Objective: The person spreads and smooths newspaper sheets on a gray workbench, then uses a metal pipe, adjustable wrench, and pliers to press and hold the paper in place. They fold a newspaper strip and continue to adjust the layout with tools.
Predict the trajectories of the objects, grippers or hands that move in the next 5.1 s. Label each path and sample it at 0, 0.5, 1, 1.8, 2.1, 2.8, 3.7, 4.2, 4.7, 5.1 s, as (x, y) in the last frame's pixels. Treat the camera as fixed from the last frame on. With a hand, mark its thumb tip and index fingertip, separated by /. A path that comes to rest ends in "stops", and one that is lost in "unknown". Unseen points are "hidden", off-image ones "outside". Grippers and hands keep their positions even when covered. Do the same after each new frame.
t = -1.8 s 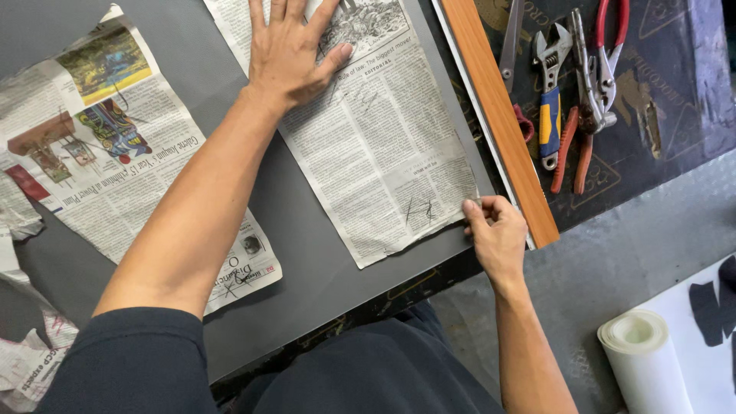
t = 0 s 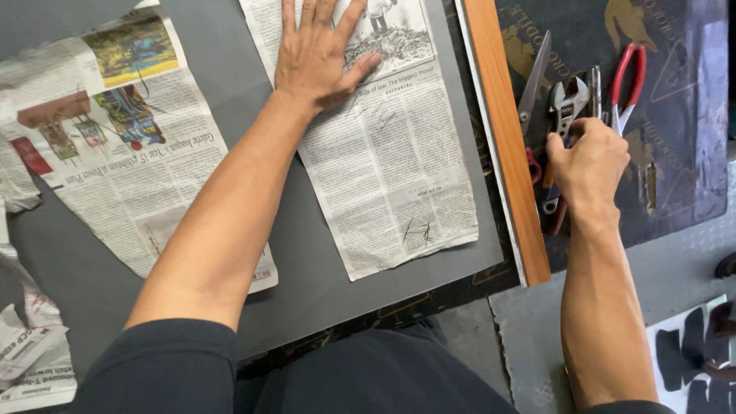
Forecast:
adjustable wrench with blue and yellow handle: (563, 144) (588, 132) (455, 82) (394, 1) (400, 2) (402, 4) (400, 6) (398, 7) (384, 41) (384, 41)
right hand: (554, 139)/(574, 130) (596, 135)/(602, 120) (451, 66)/(455, 57) outside outside outside outside outside (406, 13)/(420, 16) (460, 201)/(474, 181)

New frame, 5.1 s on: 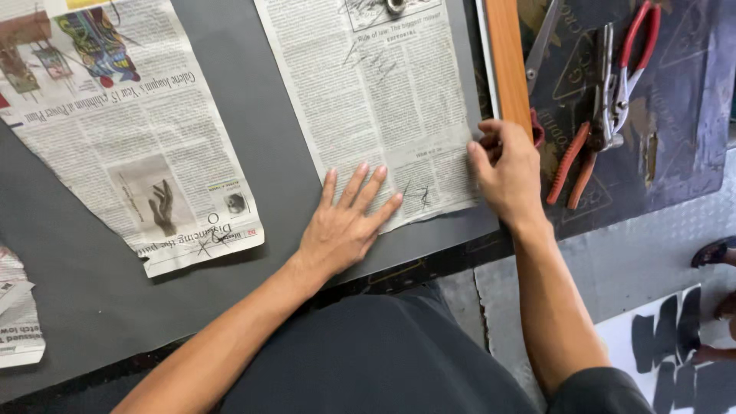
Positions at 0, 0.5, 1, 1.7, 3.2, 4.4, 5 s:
long newspaper sheet with black-and-white print: (368, 52) (389, 64) (399, 83) (407, 91) (408, 86) (402, 63) (402, 63)
long wood-grain straightedge: (506, 58) (506, 58) (506, 58) (506, 58) (506, 58) (523, 78) (567, 51)
left hand: (379, 225)/(400, 194) (373, 236)/(402, 210) (381, 242)/(408, 218) (385, 243)/(408, 218) (462, 190)/(483, 177) (459, 196)/(487, 182) (457, 200)/(472, 175)
right hand: (468, 140)/(483, 121) (479, 184)/(484, 187) (482, 193)/(479, 186) (489, 196)/(482, 196) (486, 196)/(509, 165) (513, 210)/(532, 188) (566, 187)/(603, 161)

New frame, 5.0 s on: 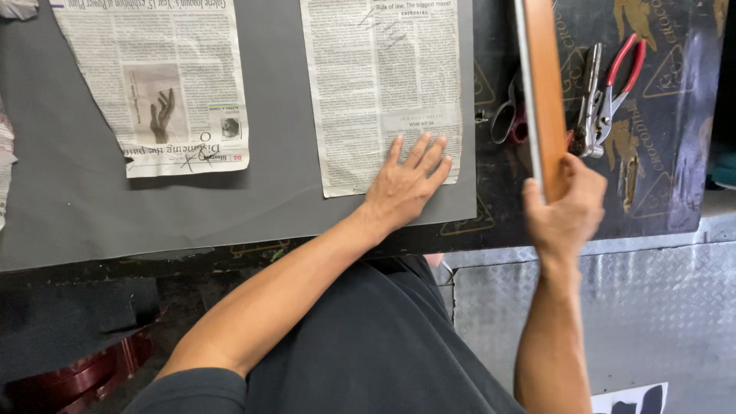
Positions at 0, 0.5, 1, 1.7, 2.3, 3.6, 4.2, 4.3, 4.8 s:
long wood-grain straightedge: (543, 58) (599, 38) (602, 27) stops
metal ratchet wrench: (589, 98) (589, 98) (591, 106) (548, 129) (380, 119) (392, 155) stops
left hand: (430, 180)/(446, 158) (428, 186)/(447, 161) (433, 204)/(444, 165) (433, 212)/(440, 170) (426, 224)/(431, 173) (430, 220)/(435, 181) (320, 172)/(309, 153) (320, 167)/(305, 141) (315, 151)/(300, 131)
right hand: (534, 182)/(569, 159) (602, 163)/(629, 142) (563, 145)/(592, 134) (511, 181)/(507, 152) (403, 139)/(404, 116) (437, 167)/(429, 139) (491, 154)/(494, 150) (482, 156)/(484, 156) (483, 149)/(489, 141)

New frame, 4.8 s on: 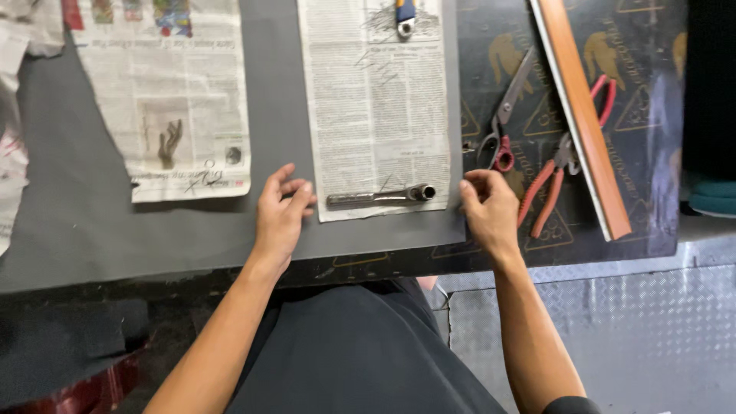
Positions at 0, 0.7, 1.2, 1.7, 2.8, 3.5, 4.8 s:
long wood-grain straightedge: (563, 58) (571, 38) (581, 19) (466, 102) (275, 246) (259, 249) (257, 246)
left hand: (308, 188)/(295, 168) (312, 198)/(309, 184) (313, 203)/(310, 189) (210, 191)/(198, 180) (224, 274)/(212, 235) (224, 272)/(217, 232) (224, 267)/(215, 232)
right hand: (467, 183)/(472, 176) (574, 130)/(610, 112) (614, 150)/(598, 174) (599, 206)/(595, 229) (491, 203)/(493, 190) (491, 231)/(498, 196) (491, 229)/(499, 196)

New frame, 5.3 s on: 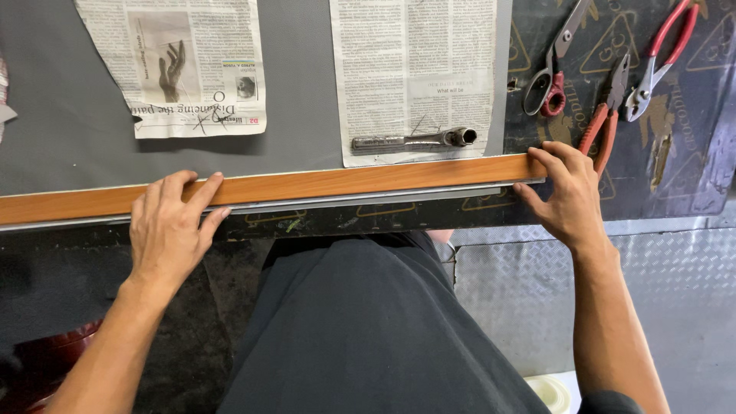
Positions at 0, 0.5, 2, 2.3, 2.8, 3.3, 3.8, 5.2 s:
long wood-grain straightedge: (265, 190) (264, 188) (283, 190) stops
metal ratchet wrench: (414, 141) (414, 141) (414, 141) (426, 142) (433, 144) (433, 142) (435, 147) (425, 147)
left hand: (228, 215)/(218, 177) (228, 213)/(217, 176) (341, 184)/(332, 147) (385, 168)/(383, 139) (392, 165)/(388, 136) (393, 161)/(388, 136) (393, 163)/(388, 140) (365, 181)/(352, 145)
right hand: (517, 188)/(533, 151) (518, 188)/(533, 150) (513, 141)/(526, 117) (505, 142)/(517, 116) (478, 156)/(489, 119) (477, 156)/(486, 122) (475, 158)/(486, 126) (549, 75)/(601, 41)

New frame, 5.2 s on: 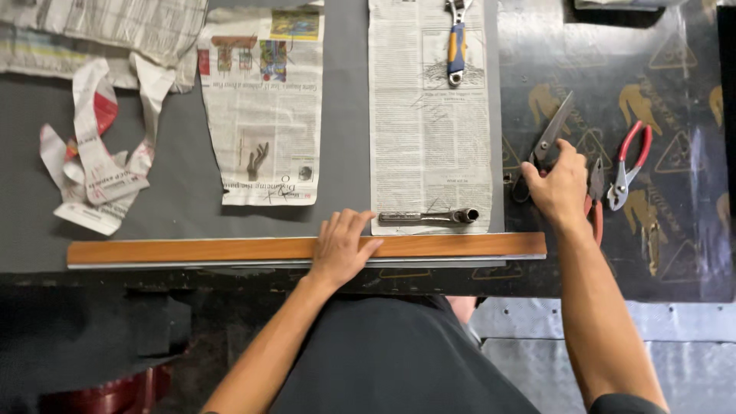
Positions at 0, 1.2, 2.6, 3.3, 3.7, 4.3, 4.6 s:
long newspaper sheet with black-and-white print: (429, 101) (429, 101) (399, 80) (385, 59) (344, 23) (330, 38) (330, 38)
newspaper piece with colorful pictures: (265, 101) (278, 85) (278, 67) (272, 57) (227, 49) stops
adjustable wrench with blue and yellow handle: (457, 34) (457, 34) (441, 25) (498, 122) (524, 143) (521, 127) (499, 120)
metal ratchet wrench: (428, 216) (477, 152) (542, 129) stops
left hand: (380, 243)/(371, 214) (341, 163)/(313, 123) (380, 133)/(382, 95) (367, 79)/(363, 48) (303, 42)/(290, 7) (144, 151)/(113, 136) (164, 138)/(143, 128)
right hand: (525, 166)/(560, 142) (486, 172)/(481, 183) (436, 37)/(462, 23) (500, 130)/(492, 126) (522, 163)/(524, 157) (516, 146)/(532, 135) (488, 147)/(505, 125)

